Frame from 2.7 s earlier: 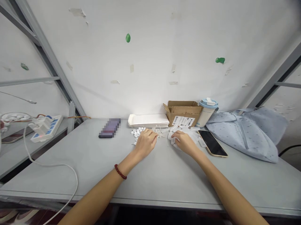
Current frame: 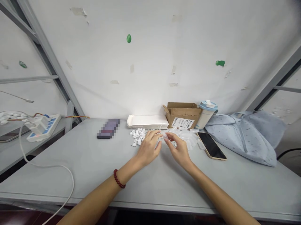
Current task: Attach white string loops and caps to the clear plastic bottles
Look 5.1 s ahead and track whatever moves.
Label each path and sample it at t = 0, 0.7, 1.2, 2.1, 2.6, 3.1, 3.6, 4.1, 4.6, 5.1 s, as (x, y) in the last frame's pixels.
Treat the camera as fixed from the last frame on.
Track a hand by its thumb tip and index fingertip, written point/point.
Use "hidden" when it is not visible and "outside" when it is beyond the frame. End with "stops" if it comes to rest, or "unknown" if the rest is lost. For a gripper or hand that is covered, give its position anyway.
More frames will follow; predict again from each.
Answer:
clear plastic bottle: (167, 139) (163, 143) (161, 145) (160, 146) (148, 157) (141, 157) (140, 157) (140, 156) (139, 159) (139, 159)
white string loop: (162, 131) (160, 137) (156, 143) hidden hidden hidden hidden hidden hidden hidden
left hand: (160, 141)/(165, 136) (161, 138)/(160, 142) (155, 143)/(150, 149) (162, 152)/(161, 144) (149, 167)/(149, 153) (140, 169)/(142, 155) (139, 166)/(142, 152) (141, 166)/(142, 152) (144, 140)/(151, 139) (144, 140)/(151, 140)
right hand: (166, 139)/(165, 134) (162, 144)/(160, 140) (159, 145)/(159, 143) (159, 144)/(161, 141) (154, 159)/(151, 158) (150, 167)/(145, 158) (149, 169)/(141, 160) (150, 168)/(142, 161) (180, 144)/(172, 145) (180, 151)/(173, 148)

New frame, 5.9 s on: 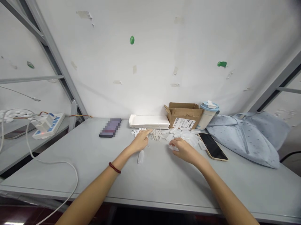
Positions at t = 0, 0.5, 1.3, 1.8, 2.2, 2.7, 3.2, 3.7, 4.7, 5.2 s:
clear plastic bottle: (174, 148) (171, 144) (168, 143) (165, 143) (165, 143) (166, 142) (165, 143) (162, 148) (154, 150) (147, 156)
white string loop: hidden (152, 131) (157, 133) (161, 135) (161, 138) (163, 140) (162, 140) (163, 143) hidden hidden
left hand: (146, 137)/(153, 130) (149, 136)/(153, 126) (155, 133)/(158, 133) (160, 138)/(163, 135) (160, 140)/(165, 140) (162, 141)/(166, 143) (163, 139)/(162, 142) (162, 141)/(161, 144) (156, 155)/(157, 147) (147, 165)/(147, 156)
right hand: (176, 150)/(170, 147) (171, 147)/(167, 143) (167, 143)/(164, 139) (163, 145)/(162, 138) (163, 144)/(163, 138) (164, 143)/(164, 140) (163, 144)/(164, 141) (162, 145)/(162, 142) (157, 149)/(156, 146) (150, 163)/(148, 153)

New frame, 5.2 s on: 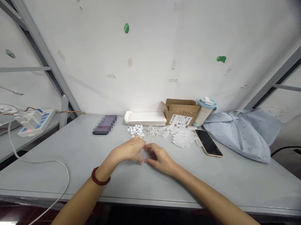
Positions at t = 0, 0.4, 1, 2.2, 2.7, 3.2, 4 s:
clear plastic bottle: hidden hidden hidden hidden (166, 134) (169, 134) (159, 136)
left hand: (142, 163)/(143, 154) (136, 163)/(140, 149) (135, 159)/(140, 148) (143, 136)/(148, 137) (147, 145)/(152, 146) (148, 132)/(153, 126) (153, 135)/(155, 134)
right hand: (146, 160)/(144, 150) (142, 165)/(142, 150) (140, 161)/(141, 150) (160, 139)/(160, 141) (165, 139)/(164, 135) (167, 132)/(163, 130) (158, 139)/(162, 138)

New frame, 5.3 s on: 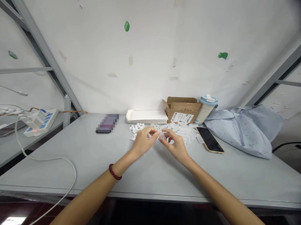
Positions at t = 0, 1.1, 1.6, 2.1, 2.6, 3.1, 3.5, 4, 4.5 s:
clear plastic bottle: (163, 136) (162, 138) (160, 138) (160, 138) (161, 137) (161, 141) (151, 147) (149, 149) (148, 149)
left hand: (159, 133)/(159, 135) (162, 135)/(163, 139) (161, 135)/(162, 140) (158, 136)/(161, 138) (156, 133)/(157, 134) (161, 145)/(164, 136) (150, 153)/(153, 142) (148, 155)/(151, 145) (147, 155)/(151, 146)
right hand: (160, 138)/(161, 131) (159, 140)/(161, 135) (157, 141)/(161, 134) (157, 142)/(160, 135) (161, 136)/(162, 134) (161, 136)/(160, 136) (153, 150)/(152, 146) (153, 151)/(152, 147) (152, 152)/(151, 149)

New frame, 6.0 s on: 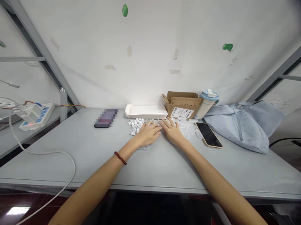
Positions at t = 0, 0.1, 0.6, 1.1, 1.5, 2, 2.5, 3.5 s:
white string loop: hidden hidden hidden (151, 119) (151, 121) (153, 124) (154, 124) (158, 125)
left hand: (161, 132)/(163, 129) (161, 133)/(162, 129) (154, 120)/(157, 119) (145, 113)/(152, 113) (151, 121)/(150, 119) (154, 124)/(153, 123) (154, 123)/(154, 122) (157, 128)/(160, 124)
right hand: (166, 129)/(160, 122) (166, 129)/(160, 121) (164, 129)/(161, 124) (164, 128)/(163, 124) (168, 121)/(169, 120) (163, 126)/(165, 126) (164, 127)/(165, 126) (163, 130)/(166, 131)

